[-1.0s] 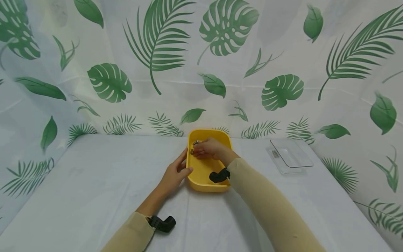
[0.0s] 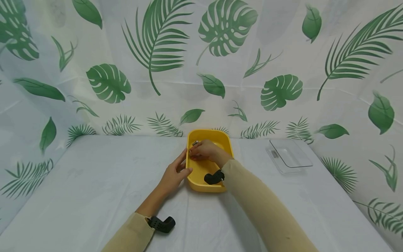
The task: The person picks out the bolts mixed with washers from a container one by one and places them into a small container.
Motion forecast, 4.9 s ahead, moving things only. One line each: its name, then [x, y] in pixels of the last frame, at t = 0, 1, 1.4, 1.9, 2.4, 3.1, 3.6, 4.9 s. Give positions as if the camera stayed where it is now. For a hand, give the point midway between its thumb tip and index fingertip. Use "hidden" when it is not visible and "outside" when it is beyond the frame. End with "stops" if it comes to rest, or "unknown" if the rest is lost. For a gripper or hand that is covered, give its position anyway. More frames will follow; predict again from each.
small metal bolt: [194, 151] [201, 148] [210, 147] [229, 141] [258, 140] [280, 145] [281, 149] [278, 152]
right hand: [197, 153] [207, 149] [216, 147] [235, 141] [263, 139] [283, 145] [286, 149] [285, 151]

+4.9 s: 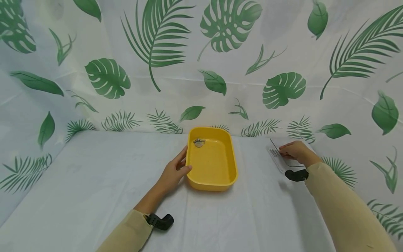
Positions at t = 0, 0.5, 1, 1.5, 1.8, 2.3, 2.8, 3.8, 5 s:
right hand: [286, 151] [284, 141] [261, 136] [234, 135] [224, 136] [214, 137] [208, 136] [202, 141] [200, 144]

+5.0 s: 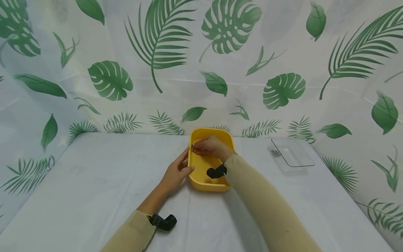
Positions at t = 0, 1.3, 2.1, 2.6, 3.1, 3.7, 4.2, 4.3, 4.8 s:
small metal bolt: [193, 148] [209, 144] [238, 142] [269, 138] [284, 137] [284, 141] [281, 146] [280, 146] [282, 149]
right hand: [201, 145] [215, 144] [244, 142] [273, 137] [287, 138] [288, 143] [286, 148] stops

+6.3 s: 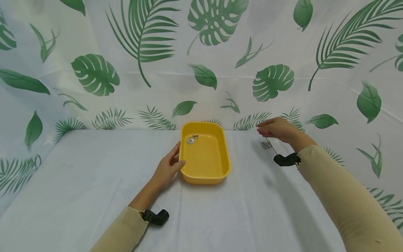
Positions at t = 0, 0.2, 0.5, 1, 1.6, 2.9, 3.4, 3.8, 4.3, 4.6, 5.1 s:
small metal bolt: [195, 136] [195, 136] [195, 136] [195, 136] [195, 136] hidden hidden hidden [188, 143] [194, 141] [212, 135]
right hand: [264, 127] [253, 126] [237, 125] [217, 130] [206, 133] [192, 136] [190, 139] [191, 139] [194, 139] [200, 137] [217, 132]

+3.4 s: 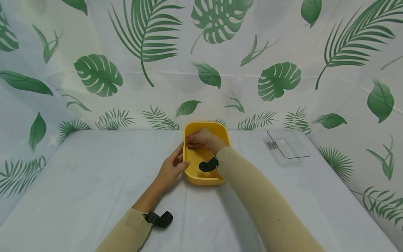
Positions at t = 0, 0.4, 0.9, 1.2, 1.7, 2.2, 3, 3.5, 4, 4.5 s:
small metal bolt: hidden hidden [191, 144] [198, 142] [216, 136] [238, 131] [270, 135] [276, 139] [277, 142] [276, 143]
right hand: [194, 139] [195, 139] [198, 140] [204, 138] [221, 132] [243, 127] [274, 131] [282, 135] [282, 141] [282, 143]

